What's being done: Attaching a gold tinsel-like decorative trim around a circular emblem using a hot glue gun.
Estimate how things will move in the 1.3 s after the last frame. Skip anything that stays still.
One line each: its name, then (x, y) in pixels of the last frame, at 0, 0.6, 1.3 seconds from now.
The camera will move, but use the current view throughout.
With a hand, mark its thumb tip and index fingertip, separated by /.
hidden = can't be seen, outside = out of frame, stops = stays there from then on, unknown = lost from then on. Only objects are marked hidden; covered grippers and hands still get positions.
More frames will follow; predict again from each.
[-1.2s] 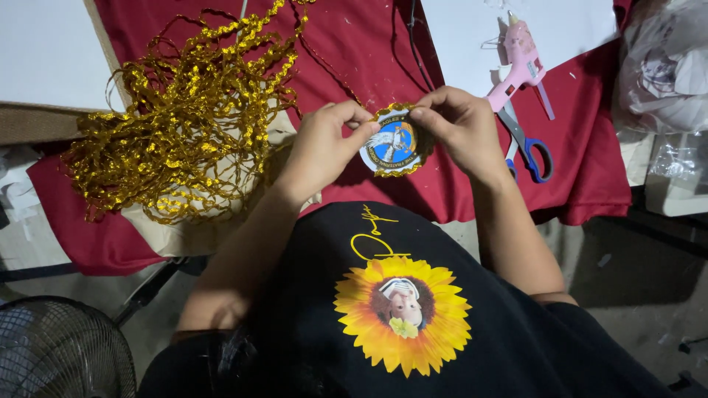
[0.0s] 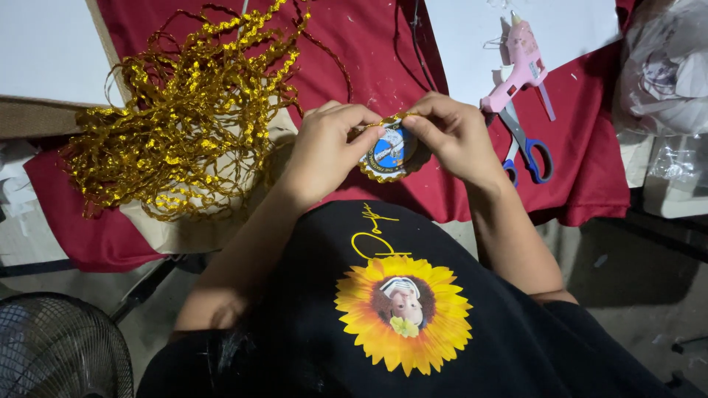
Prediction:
round blue and white emblem with gold trim: (391, 148) (387, 146) (392, 165)
right hand: (408, 121)/(407, 122) (409, 124)/(407, 122) (446, 91)/(435, 100)

